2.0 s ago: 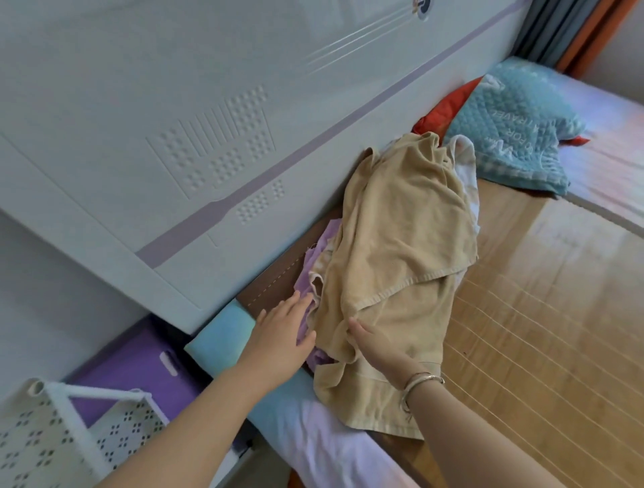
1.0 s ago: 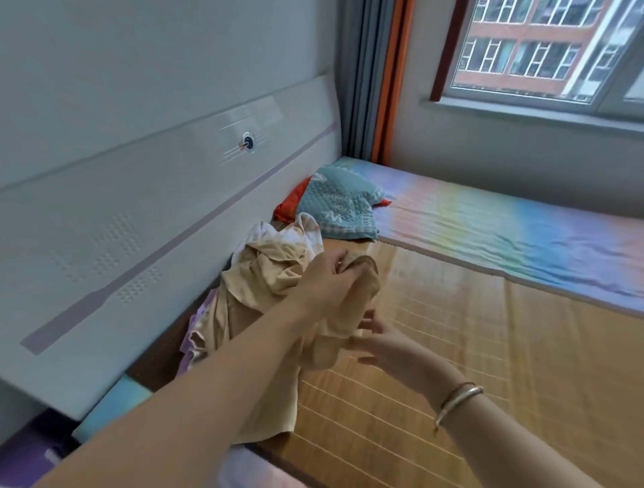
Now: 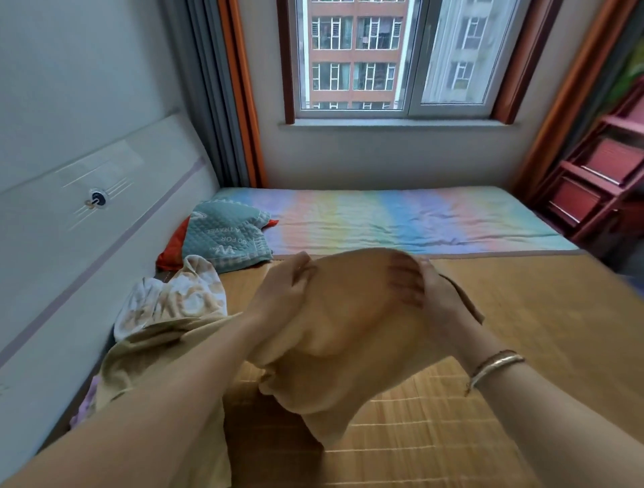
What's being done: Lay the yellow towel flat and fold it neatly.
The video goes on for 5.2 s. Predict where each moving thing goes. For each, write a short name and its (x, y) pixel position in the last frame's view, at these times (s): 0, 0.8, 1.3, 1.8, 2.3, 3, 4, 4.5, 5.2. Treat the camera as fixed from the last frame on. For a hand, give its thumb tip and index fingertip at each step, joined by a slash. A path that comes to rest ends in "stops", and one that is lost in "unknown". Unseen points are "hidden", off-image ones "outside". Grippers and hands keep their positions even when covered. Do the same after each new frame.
yellow towel: (312, 342) (595, 409) (557, 412) (521, 365) (498, 221) (477, 311) (497, 358) (511, 352) (557, 361)
left hand: (311, 267)/(314, 273) outside/(619, 329) (469, 342)/(467, 348) (471, 293)/(465, 292) (494, 153)/(492, 147) (476, 355)/(473, 349) (503, 439)/(499, 410) (564, 405)/(550, 380) outside/(606, 394)
right hand: (418, 253)/(389, 257) outside outside (608, 311)/(584, 312) (618, 179)/(603, 151) (608, 356)/(581, 349) outside/(630, 426) (623, 406)/(622, 387) outside

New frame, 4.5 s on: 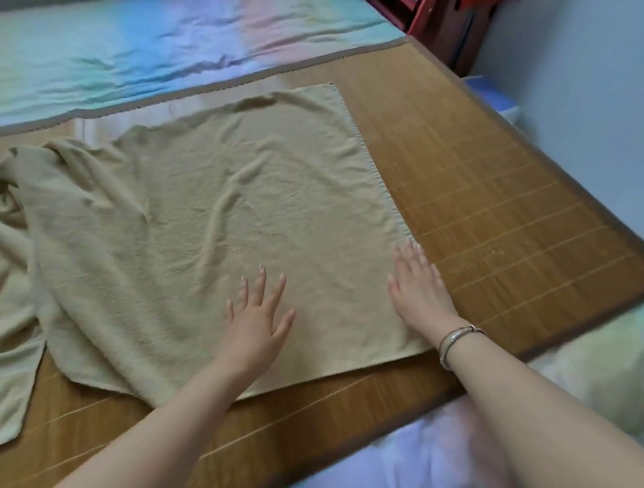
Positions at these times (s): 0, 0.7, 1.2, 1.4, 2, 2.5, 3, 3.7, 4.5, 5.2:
yellow towel: (201, 241) (288, 232) (213, 249) (154, 270) (77, 273) outside outside outside outside outside
left hand: (293, 306)/(282, 268) (425, 292)/(376, 257) (234, 329)/(192, 298) (50, 414)/outside outside outside outside outside outside outside
right hand: (391, 271)/(396, 239) (449, 242)/(447, 210) (297, 297)/(288, 259) (141, 362)/(134, 318) (30, 363)/(25, 355) outside outside outside outside outside

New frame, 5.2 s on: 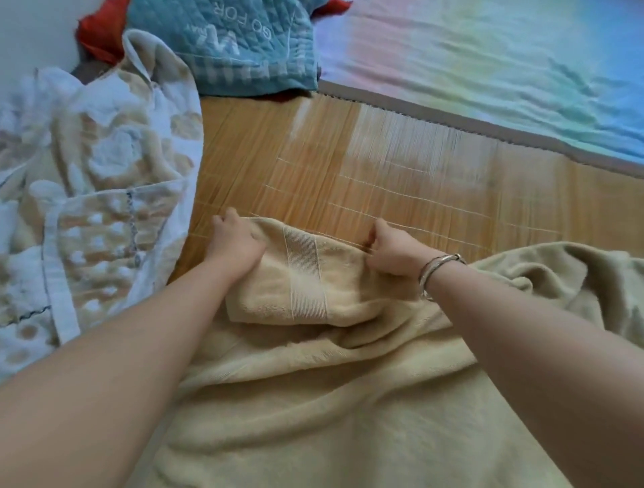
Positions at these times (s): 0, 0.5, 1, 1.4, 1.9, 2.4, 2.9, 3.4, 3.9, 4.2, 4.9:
yellow towel: (433, 372) (395, 280) (405, 280) (414, 280) (457, 292) (494, 304) (495, 308) (491, 272) (503, 281) (521, 306) (548, 397)
left hand: (260, 240)/(231, 211) (217, 98)/(212, 85) (290, 217)/(261, 185) (304, 204)/(280, 169) (477, 188)/(479, 177) (508, 217)/(479, 205) (493, 207)/(490, 207) (503, 147)/(511, 151) (536, 205)/(555, 177) (627, 378)/(607, 320) (594, 466)/(572, 387)
right hand: (369, 258)/(370, 243) (357, 133)/(356, 123) (349, 206)/(360, 176) (364, 202)/(371, 178) (578, 223)/(582, 230) (619, 273)/(604, 273) (609, 260)/(611, 255) (627, 179)/(624, 172) (581, 225)/(602, 200) (636, 382)/outside (613, 458)/outside

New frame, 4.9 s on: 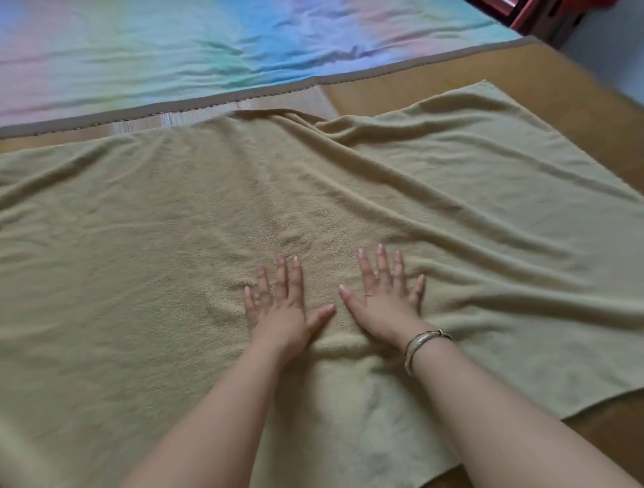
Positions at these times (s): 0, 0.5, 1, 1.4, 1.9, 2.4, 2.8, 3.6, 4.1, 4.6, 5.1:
yellow towel: (297, 277) (398, 263) (457, 229) (475, 202) (501, 163) (514, 141) (518, 159) outside hidden hidden hidden
left hand: (332, 301)/(293, 256) (402, 289)/(388, 242) (521, 213)/(502, 180) (526, 173)/(506, 150) (540, 121)/(518, 107) (569, 112)/(551, 95) (594, 137)/(558, 122) outside unknown
right hand: (341, 284)/(361, 248) (468, 251)/(454, 223) (613, 190)/(592, 167) (574, 155)/(559, 134) (595, 138)/(576, 122) (601, 135)/(595, 115) (619, 162)/(620, 165) outside unknown

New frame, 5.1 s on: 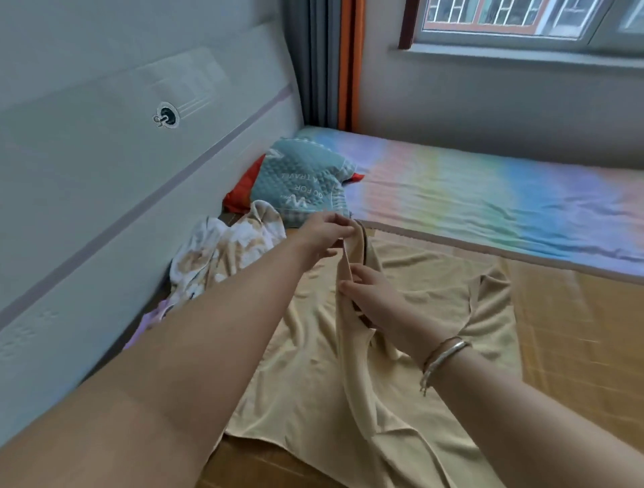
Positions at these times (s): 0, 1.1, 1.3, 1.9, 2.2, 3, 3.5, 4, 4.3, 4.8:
yellow towel: (377, 357) (382, 365) (383, 370) (403, 392) (397, 411) (356, 420) (370, 416) (373, 434) (364, 429) (387, 432)
left hand: (353, 232)/(354, 229) (251, 413)/(238, 390) (243, 415)/(232, 406) outside outside outside outside outside outside outside
right hand: (342, 286)/(331, 270) (323, 445)/(327, 403) (323, 473)/(323, 415) outside/(394, 475) (323, 477)/(344, 473) outside outside/(342, 472) (358, 482)/outside outside outside

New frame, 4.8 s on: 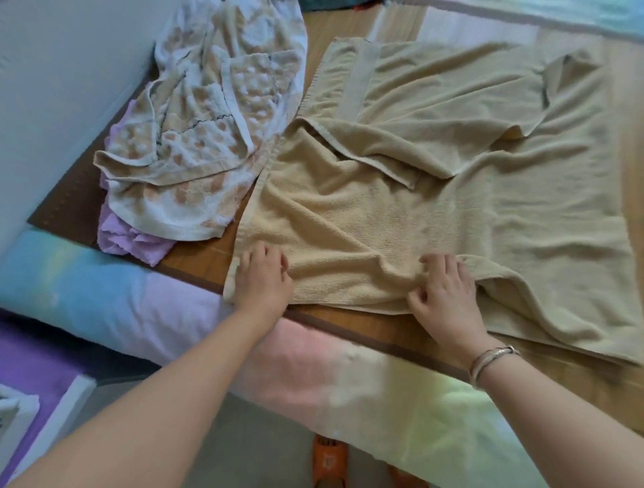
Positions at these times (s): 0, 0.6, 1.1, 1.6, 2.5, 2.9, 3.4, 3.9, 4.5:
yellow towel: (438, 186) (457, 189) (461, 196) (473, 197) (487, 202) (487, 209) (475, 213) (435, 179) (414, 121)
left hand: (280, 269)/(283, 261) (400, 282)/(379, 266) (409, 296)/(384, 270) (418, 299)/(391, 271) (448, 343)/(457, 318) (462, 331)/(475, 327) (447, 262)/(449, 265) (314, 156)/(322, 141) (319, 89)/(321, 86)
right hand: (419, 289)/(423, 264) (573, 320)/(573, 306) (618, 354)/outside outside outside outside (554, 276)/(545, 277) (390, 176)/(392, 177) (366, 40)/(369, 53)

